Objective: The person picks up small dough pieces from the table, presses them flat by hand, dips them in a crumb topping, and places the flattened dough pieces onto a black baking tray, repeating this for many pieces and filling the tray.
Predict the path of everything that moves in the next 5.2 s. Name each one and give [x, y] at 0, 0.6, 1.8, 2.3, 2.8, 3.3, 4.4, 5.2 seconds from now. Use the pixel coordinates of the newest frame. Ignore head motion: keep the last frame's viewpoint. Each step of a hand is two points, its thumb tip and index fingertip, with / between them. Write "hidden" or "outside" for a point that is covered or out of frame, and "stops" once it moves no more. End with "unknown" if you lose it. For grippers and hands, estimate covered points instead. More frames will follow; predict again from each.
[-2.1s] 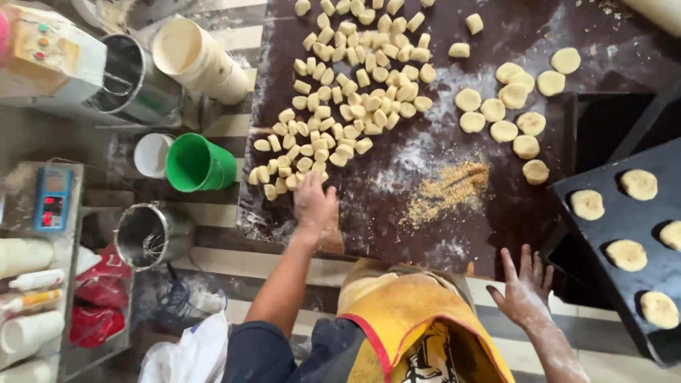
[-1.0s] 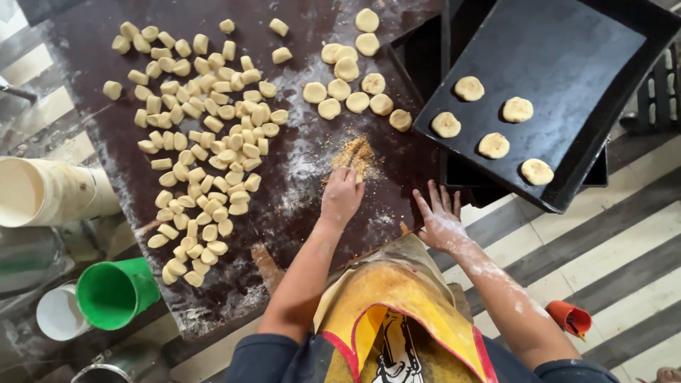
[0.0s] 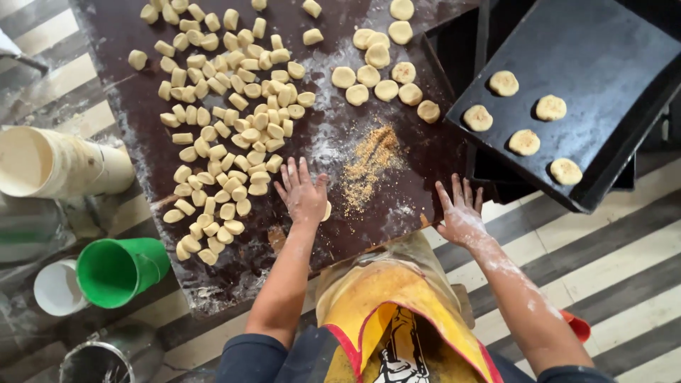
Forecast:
small dough piece: [323, 211] [329, 195] [583, 129] stops
small dough piece: hidden hidden hidden [242, 186] [259, 185] [363, 139] [314, 201] [449, 99]
left hand: [325, 172]/[304, 158] [338, 195]/[327, 195] [608, 144]/[616, 103] [268, 188]/[242, 178] [267, 184]/[249, 180] [366, 145]/[359, 132] [309, 163]/[294, 151] [477, 92]/[475, 81]
right hand: [438, 225]/[440, 181] [438, 222]/[438, 176] [430, 210]/[432, 186] [431, 225]/[430, 179] [421, 222]/[426, 180] [427, 222]/[426, 179] [422, 225]/[424, 183] [430, 228]/[426, 185]

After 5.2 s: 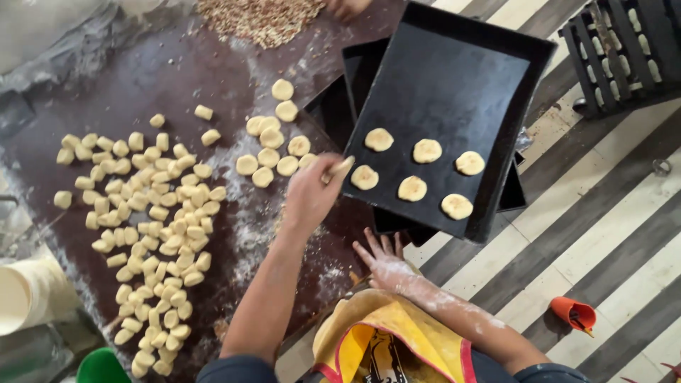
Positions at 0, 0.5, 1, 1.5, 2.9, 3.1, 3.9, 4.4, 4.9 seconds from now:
small dough piece: [339, 167] [377, 101] stops
small dough piece: hidden hidden [183, 279] [246, 283] hidden [265, 290] [278, 254] [440, 105] [414, 112]
left hand: [340, 171]/[336, 161] [352, 169]/[352, 158] [207, 275]/[179, 272] [237, 287]/[234, 279] [246, 260]/[218, 252] [247, 259]/[224, 249] [274, 255]/[270, 245] [445, 117]/[449, 109] [261, 213]/[254, 205]

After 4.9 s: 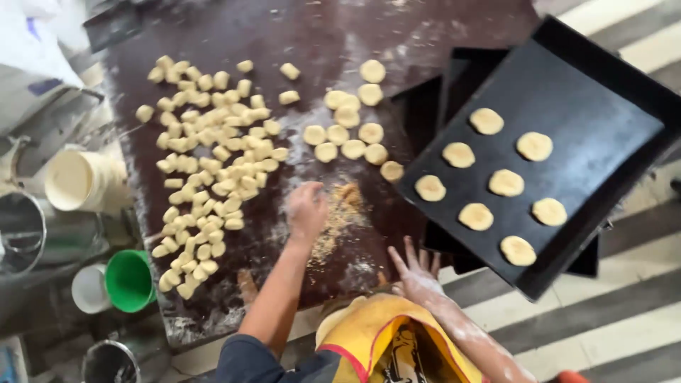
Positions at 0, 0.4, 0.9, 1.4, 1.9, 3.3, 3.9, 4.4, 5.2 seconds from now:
small dough piece: hidden [272, 142] [319, 186] [279, 240] [287, 243] [579, 169] [548, 182] stops
small dough piece: hidden hidden hidden hidden hidden hidden hidden [272, 132] [268, 256]
left hand: [325, 193]/[322, 183] [288, 154]/[279, 146] [314, 187]/[310, 174] [282, 244]/[272, 230] [284, 211]/[270, 192] [568, 181]/[587, 175] [307, 155]/[304, 149] [271, 135]/[267, 133] [265, 259]/[252, 244]
right hand: [395, 292]/[392, 249] [386, 289]/[383, 244] [382, 289]/[377, 245] [384, 288]/[379, 245] [383, 289]/[381, 246] [376, 289]/[372, 251] [375, 296]/[372, 252] [374, 290]/[371, 248] [371, 292]/[367, 250]

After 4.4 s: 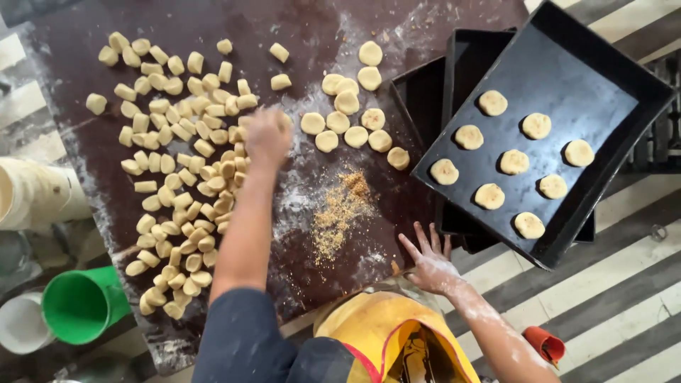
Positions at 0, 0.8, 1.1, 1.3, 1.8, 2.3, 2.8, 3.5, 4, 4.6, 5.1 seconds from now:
small dough piece: [279, 120] [290, 254] [293, 253] [295, 252] [287, 266] [279, 266] [484, 94] [509, 72] stops
small dough piece: hidden hidden hidden hidden hidden hidden hidden hidden [251, 141] [245, 136] [337, 198]
left hand: [287, 123]/[281, 121] [296, 259]/[277, 245] [295, 220]/[269, 202] [296, 219]/[273, 202] [287, 258]/[269, 244] [294, 260]/[283, 250] [529, 90]/[534, 76] [318, 170]/[311, 163] [278, 160]/[260, 150] [269, 152]/[262, 145] [338, 207]/[332, 192]
right hand: [409, 276]/[401, 234] [405, 278]/[399, 237] [409, 279]/[399, 238] [409, 279]/[398, 238] [410, 278]/[399, 234] [413, 275]/[397, 238] [414, 267]/[394, 249] [410, 278]/[399, 248] [407, 275]/[394, 235] stops

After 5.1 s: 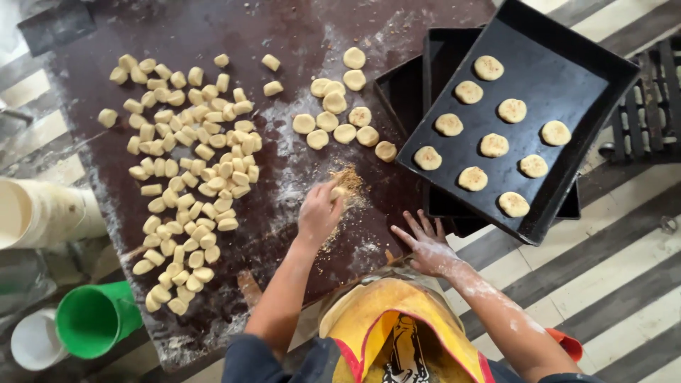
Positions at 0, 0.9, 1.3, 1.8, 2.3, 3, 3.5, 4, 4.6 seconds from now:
small dough piece: [488, 68] [488, 68] [488, 68] [488, 68] [488, 68] [488, 68] [488, 78] [499, 57] [499, 57]
small dough piece: [338, 193] [298, 243] [303, 240] [291, 246] [444, 122] [519, 39] stops
left hand: [339, 198]/[333, 183] [292, 209]/[277, 197] [297, 203]/[274, 188] [292, 248]/[283, 243] [459, 119]/[460, 110] [472, 108]/[476, 97] [369, 223]/[365, 220] [272, 270]/[263, 265] [240, 239]/[216, 240]
right hand: [414, 261]/[392, 227] [409, 261]/[397, 223] [408, 261]/[396, 224] [406, 259]/[392, 223] [463, 268]/[460, 252] [600, 180]/[596, 170] [504, 71]/[501, 64] [513, 130]/[509, 124] [401, 241]/[393, 232]

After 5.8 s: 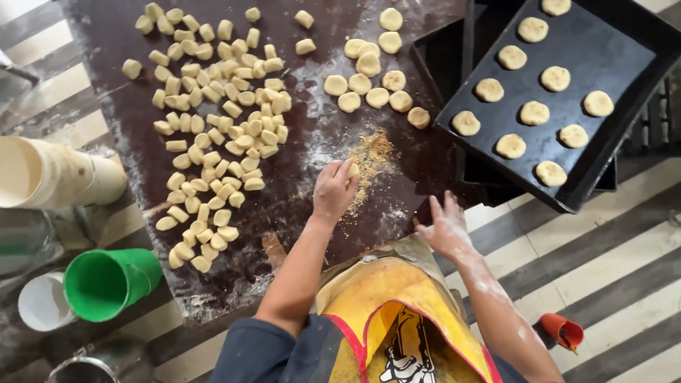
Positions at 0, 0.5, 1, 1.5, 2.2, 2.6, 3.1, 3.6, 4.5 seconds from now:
small dough piece: [351, 169] [324, 199] [318, 203] [311, 206] [515, 100] [601, 48] [594, 25] stops
small dough piece: hidden hidden hidden hidden hidden hidden hidden [232, 215] [327, 169]
left hand: [356, 178]/[348, 163] [333, 202]/[323, 190] [317, 173]/[295, 157] [307, 183]/[296, 175] [522, 102]/[518, 91] [601, 66]/[620, 49] [372, 173]/[368, 164] [244, 211]/[222, 203] [335, 167]/[323, 156]
right hand: [419, 224]/[435, 194] [403, 231]/[424, 191] [403, 232]/[426, 191] [406, 232]/[427, 191] [493, 251]/[493, 238] [515, 257]/[518, 248] [489, 241]/[486, 237] [446, 225]/[446, 218] [461, 256]/[462, 251]

